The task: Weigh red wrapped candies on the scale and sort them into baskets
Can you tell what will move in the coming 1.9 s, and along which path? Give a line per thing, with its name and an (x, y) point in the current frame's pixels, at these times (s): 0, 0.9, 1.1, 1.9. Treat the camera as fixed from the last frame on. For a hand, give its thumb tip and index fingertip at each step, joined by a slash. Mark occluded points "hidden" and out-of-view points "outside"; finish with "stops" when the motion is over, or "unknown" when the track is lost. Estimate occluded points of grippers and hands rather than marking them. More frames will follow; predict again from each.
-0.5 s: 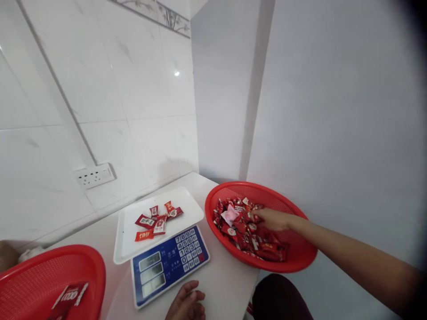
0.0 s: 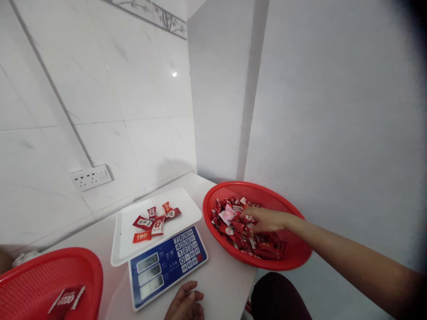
red candy with white markings: (248, 220) (192, 285) (192, 295) (159, 212)
right hand: (254, 233)/(241, 222) (189, 295)/(181, 287) (186, 293)/(189, 304) (196, 285)/(195, 287)

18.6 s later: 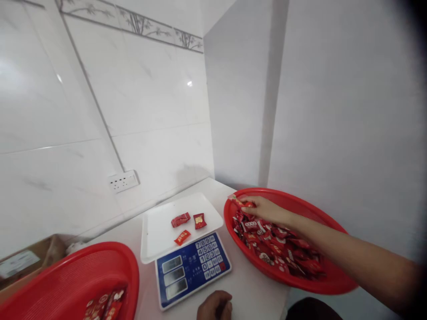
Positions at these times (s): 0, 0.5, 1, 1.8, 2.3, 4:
long red wrapped candy: (239, 203) (181, 220) (182, 228) (182, 228) (182, 228) hidden
small red wrapped candy: hidden hidden (205, 206) (237, 214) hidden hidden
right hand: (242, 210)/(236, 207) (187, 218)/(181, 217) (204, 210)/(199, 205) (241, 224)/(241, 226) (268, 250)/(268, 254) (242, 283)/(227, 283)

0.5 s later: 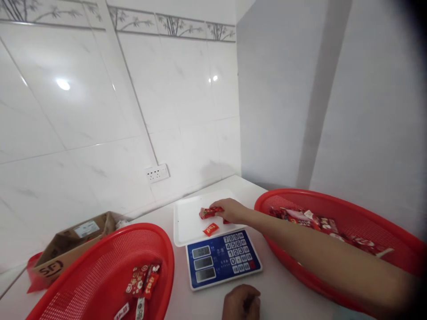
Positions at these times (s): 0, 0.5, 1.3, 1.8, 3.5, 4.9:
small red wrapped candy: hidden (234, 202) (271, 214) hidden hidden hidden
left hand: (257, 302)/(259, 297) (258, 303)/(262, 299) (260, 306)/(265, 301) (260, 306)/(266, 302) (279, 314)/(268, 284) (249, 287)/(255, 290)
right hand: (216, 212)/(210, 209) (233, 206)/(227, 201) (276, 225)/(277, 228) (311, 259)/(310, 262) (278, 284)/(259, 281) unknown

